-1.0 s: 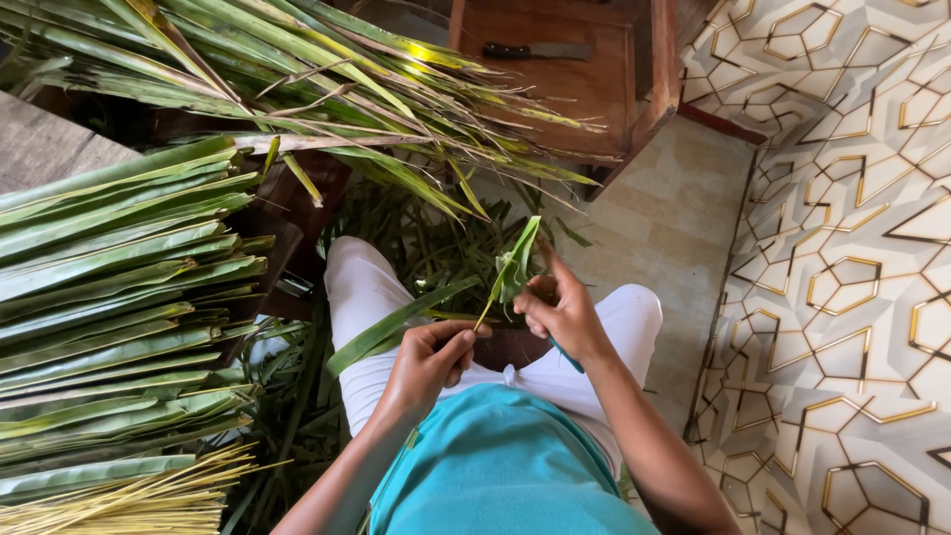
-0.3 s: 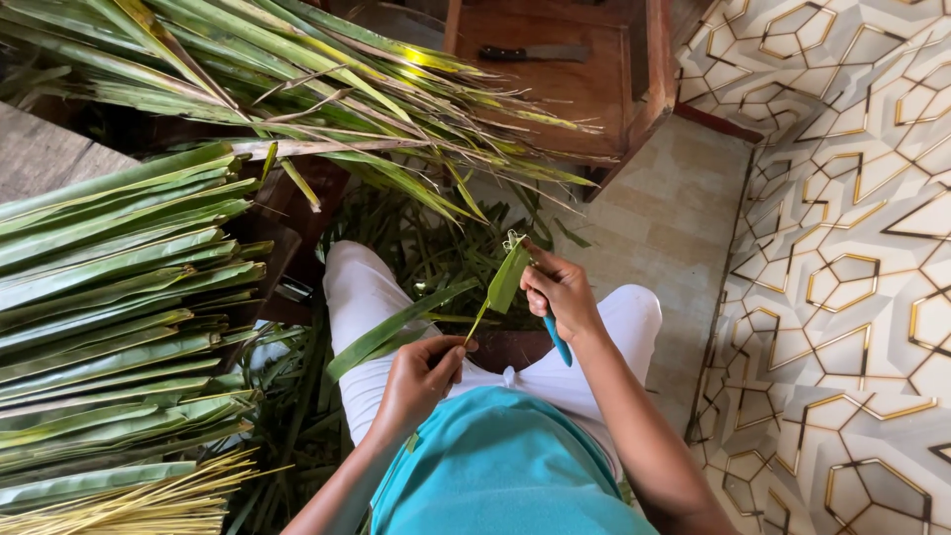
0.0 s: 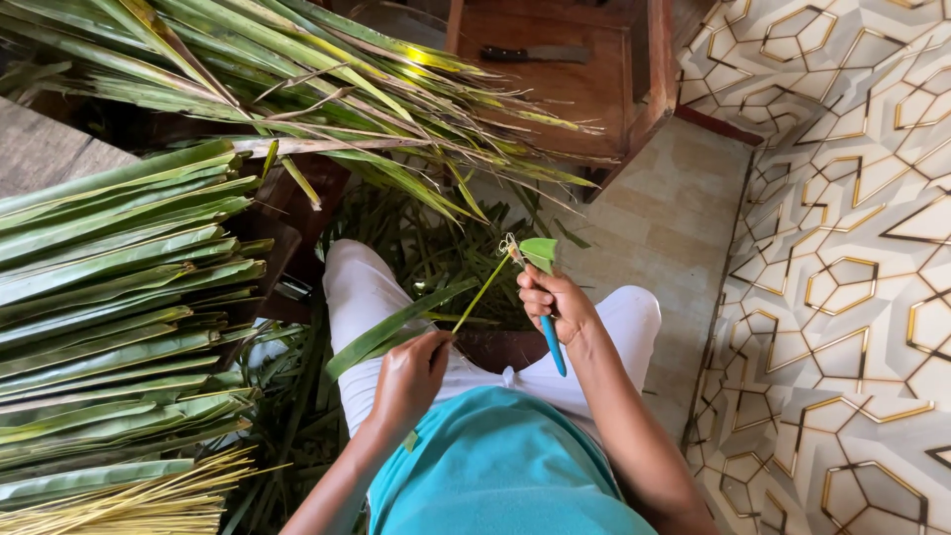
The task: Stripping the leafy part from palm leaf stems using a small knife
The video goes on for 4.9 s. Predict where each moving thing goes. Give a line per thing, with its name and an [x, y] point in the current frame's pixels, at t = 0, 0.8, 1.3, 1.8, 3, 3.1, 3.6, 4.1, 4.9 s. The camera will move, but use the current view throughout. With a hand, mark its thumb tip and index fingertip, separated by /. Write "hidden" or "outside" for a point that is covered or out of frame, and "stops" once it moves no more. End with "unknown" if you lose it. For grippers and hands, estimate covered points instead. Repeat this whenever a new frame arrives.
small knife with blue handle: [545, 318] [527, 370] [532, 331] [540, 310] [528, 353] [523, 355] [567, 288] [550, 320] [551, 302]
thin green palm leaf stem: [475, 300] [490, 280] [489, 293] [471, 293] [495, 272] [503, 270] [496, 291] [495, 292] [486, 301]
left hand: [451, 347]/[455, 339] [469, 323]/[471, 315] [468, 334]/[475, 330] [445, 341]/[456, 341] [471, 316]/[475, 312] [479, 314]/[484, 310] [464, 341]/[470, 339] [471, 335]/[473, 328] [451, 343]/[461, 340]
right hand: [525, 266]/[521, 263] [492, 323]/[485, 296] [509, 283]/[501, 265] [522, 260]/[521, 249] [499, 305]/[494, 303] [497, 305]/[488, 294] [559, 234]/[547, 219] [533, 267]/[523, 257] [534, 247]/[529, 245]

